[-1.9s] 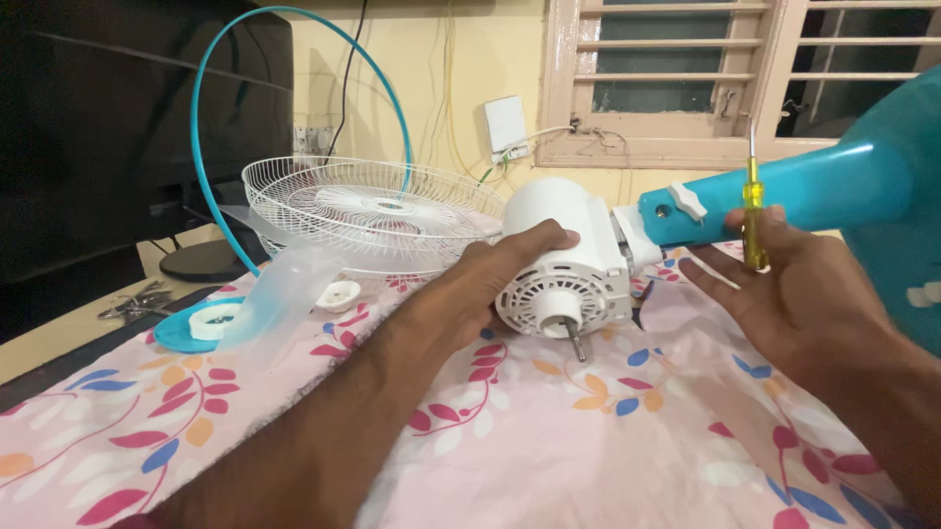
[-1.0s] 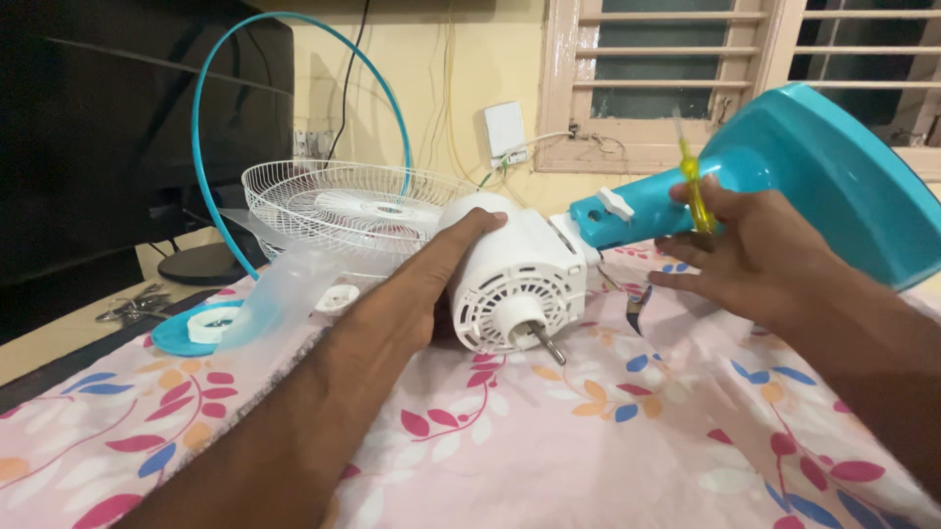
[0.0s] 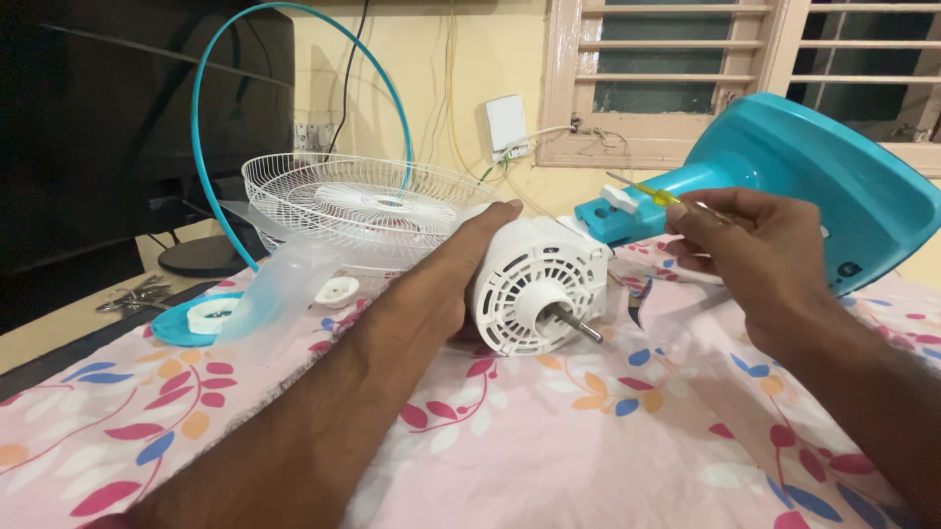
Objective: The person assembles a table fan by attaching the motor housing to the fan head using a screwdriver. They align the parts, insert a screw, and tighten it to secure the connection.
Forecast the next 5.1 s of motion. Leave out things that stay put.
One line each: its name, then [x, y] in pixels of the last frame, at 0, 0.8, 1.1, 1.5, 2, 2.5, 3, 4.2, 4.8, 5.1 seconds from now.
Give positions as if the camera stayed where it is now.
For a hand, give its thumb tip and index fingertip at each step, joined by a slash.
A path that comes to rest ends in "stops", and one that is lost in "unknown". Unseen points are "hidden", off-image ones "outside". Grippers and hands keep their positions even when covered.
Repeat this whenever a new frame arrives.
yellow screwdriver: [662, 198] [609, 155] [618, 139] [622, 136] [608, 153] [683, 110] [674, 166] [628, 169] [614, 191] [612, 190]
left hand: [519, 200]/[548, 236] [490, 222]/[497, 274] [478, 226]/[485, 255] [517, 217]/[457, 256] [613, 240]/[579, 249] [593, 246]/[547, 234] [596, 248]/[546, 230] [595, 246]/[549, 226] [591, 243]/[553, 234] [593, 244]/[552, 238]
right hand: [680, 215]/[681, 209] [621, 159]/[629, 169] [633, 144]/[635, 163] [636, 145]/[638, 158] [624, 157]/[631, 176] [671, 120]/[675, 107] [660, 163]/[665, 169] [612, 163]/[644, 186] [620, 181]/[622, 186] [613, 181]/[632, 188]

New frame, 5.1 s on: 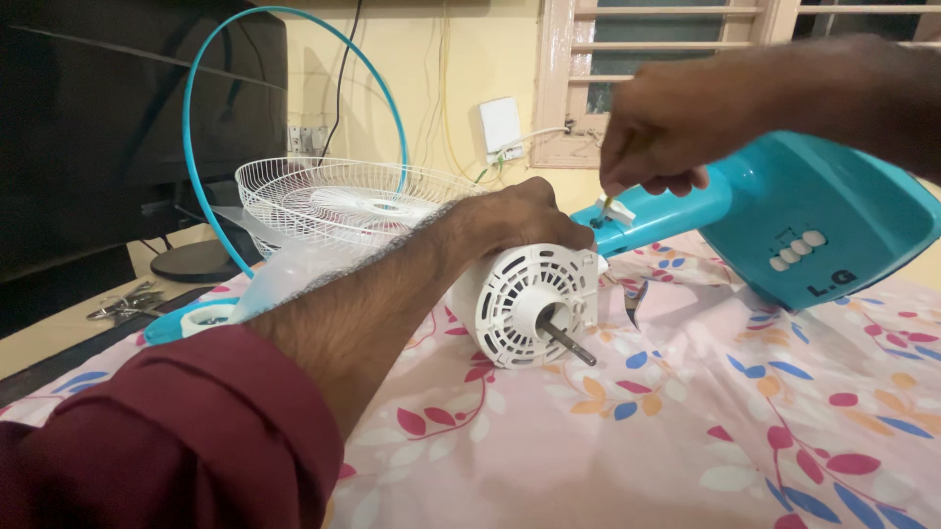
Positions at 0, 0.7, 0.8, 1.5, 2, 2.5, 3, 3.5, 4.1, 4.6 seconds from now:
yellow screwdriver: [610, 194] [607, 211] [609, 205] [610, 210] [665, 197] [649, 201] [686, 165] [644, 195] [646, 194] [639, 191]
right hand: [611, 184]/[630, 191] [613, 215]/[642, 206] [613, 218]/[639, 208] [625, 222]/[622, 208] [626, 219]/[636, 214] [609, 228]/[599, 201] [631, 196]/[625, 177] [621, 216]/[592, 215] [630, 217]/[602, 209] [609, 221]/[620, 192]

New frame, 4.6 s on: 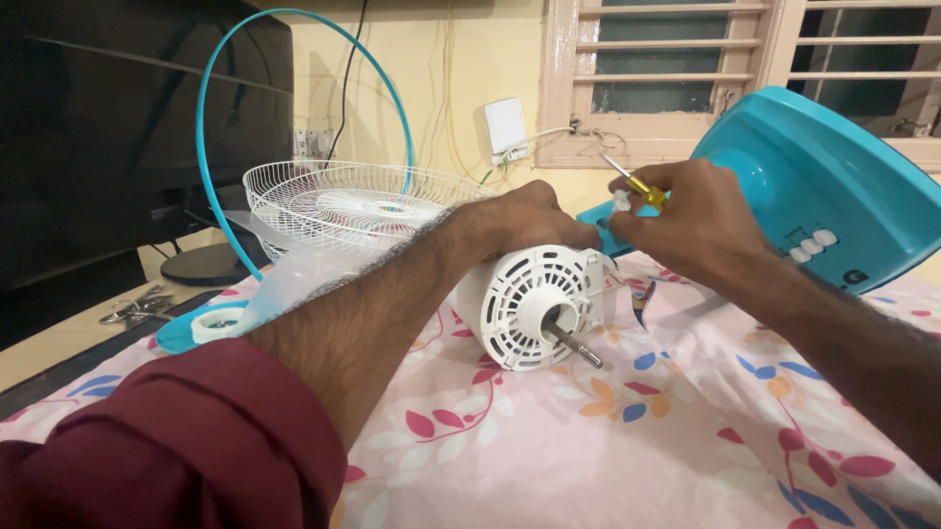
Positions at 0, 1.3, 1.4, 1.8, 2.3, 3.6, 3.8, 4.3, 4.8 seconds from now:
yellow screwdriver: [644, 190] [679, 183] [699, 177] [667, 191] [711, 190] [699, 277] [692, 262] [675, 265] [670, 268]
left hand: [597, 247]/[549, 233] [597, 241]/[563, 260] [598, 241]/[563, 260] [588, 220]/[564, 245] [580, 228]/[558, 247] [583, 227]/[555, 239] [581, 229]/[559, 252] [583, 226]/[555, 240] [579, 227]/[553, 244]
right hand: [615, 220]/[625, 191] [653, 218]/[636, 193] [652, 219]/[639, 187] [624, 209]/[622, 198] [641, 205]/[652, 205] [679, 231]/[665, 246] [673, 211]/[668, 243] [644, 229]/[642, 253] [638, 228]/[650, 255]

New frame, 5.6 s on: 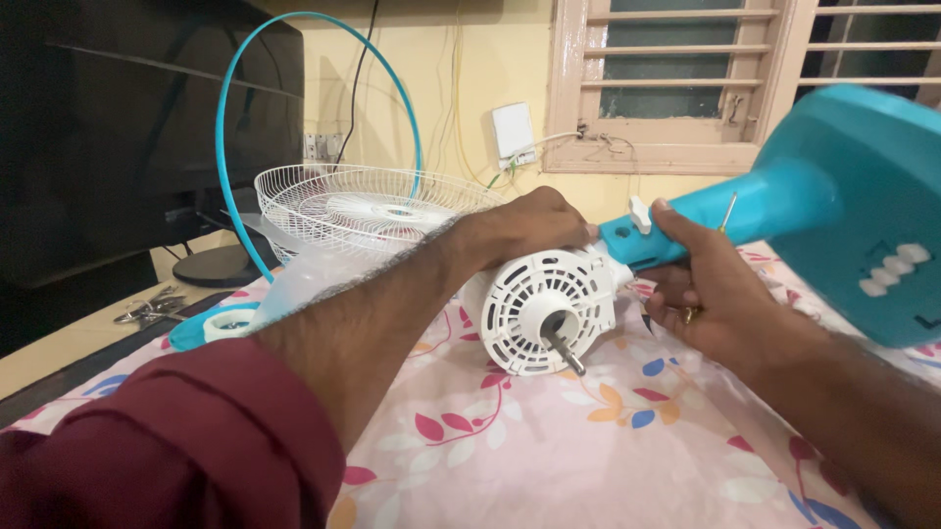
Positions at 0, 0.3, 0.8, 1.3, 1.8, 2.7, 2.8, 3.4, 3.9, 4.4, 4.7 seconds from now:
teal fan stand with base: [823, 203] [826, 218] [824, 227] [791, 213] [792, 238] stops
yellow screwdriver: [716, 235] [712, 237] [698, 235] [710, 234] [704, 210] [639, 225] [638, 228] [626, 219] [626, 216] [617, 219] [615, 221]
left hand: [596, 235]/[580, 252] [576, 265]/[584, 259] [569, 264]/[572, 257] [620, 257]/[573, 265] [614, 255]/[579, 273] [615, 248]/[581, 262] [613, 249]/[580, 260] [608, 248]/[575, 254] [609, 247]/[577, 255] [610, 252]/[576, 254] [610, 256]/[570, 257]
right hand: [655, 205]/[650, 243] [653, 213]/[645, 249] [654, 215]/[644, 259] [661, 209]/[663, 244] [689, 219]/[683, 243] [656, 216]/[673, 237] [655, 213]/[672, 241] [627, 215]/[669, 235] [632, 218]/[670, 231] [624, 220]/[657, 212] [625, 226]/[650, 215]

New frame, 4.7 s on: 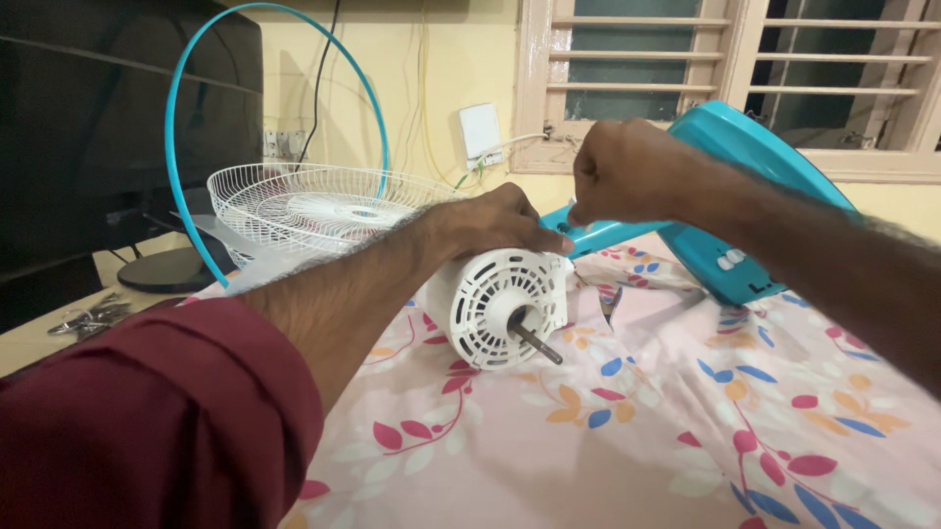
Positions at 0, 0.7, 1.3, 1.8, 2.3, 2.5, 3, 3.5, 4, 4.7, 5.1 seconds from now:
yellow screwdriver: [572, 217] [599, 204] [590, 209] [585, 213] [591, 188] [589, 206] [599, 176] [618, 182] [628, 190] [618, 183] [614, 180]
left hand: [567, 252]/[531, 253] [573, 250]/[533, 242] [575, 249]/[537, 234] [571, 252]/[533, 241] [573, 254]/[537, 252] [572, 253]/[535, 253] [571, 251]/[536, 249] [571, 252]/[536, 249] [571, 250]/[536, 259] [561, 240]/[540, 252] [558, 242]/[538, 239]
right hand: [581, 222]/[604, 211] [582, 234]/[595, 205] [586, 204]/[641, 214] [592, 225]/[610, 209] [610, 195]/[574, 188] [599, 192]/[604, 181] [599, 197]/[574, 173] [609, 197]/[614, 169] [615, 193]/[621, 181] [600, 188]/[609, 183] [606, 186]/[622, 137]

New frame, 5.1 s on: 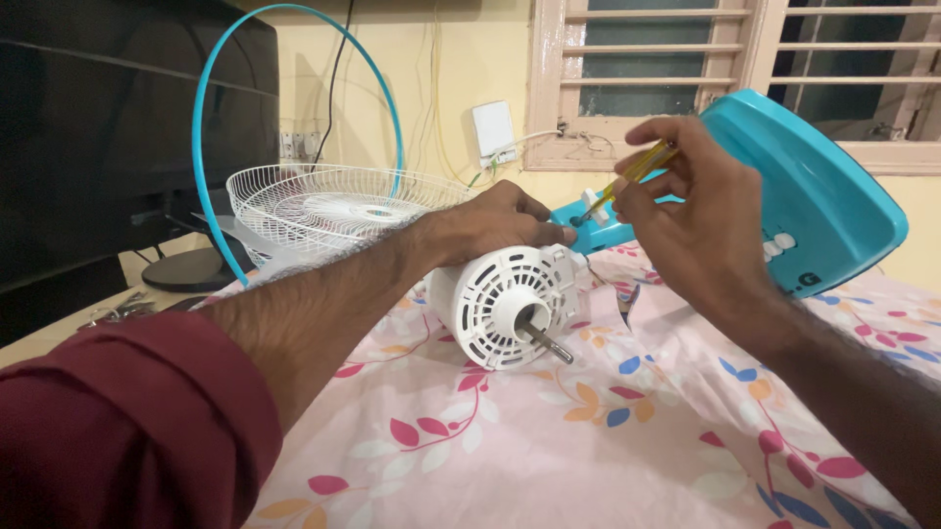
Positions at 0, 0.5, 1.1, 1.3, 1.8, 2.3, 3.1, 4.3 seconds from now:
yellow screwdriver: [629, 176] [620, 171] [615, 173] [615, 170] [608, 165] [589, 171] [619, 175] [617, 170]
right hand: [621, 182]/[637, 132] [621, 167]/[645, 117] [618, 165]/[613, 106] [598, 167]/[599, 121] [588, 163]/[598, 120] [577, 178]/[583, 156] [620, 155]/[636, 124] [608, 162]/[615, 131]

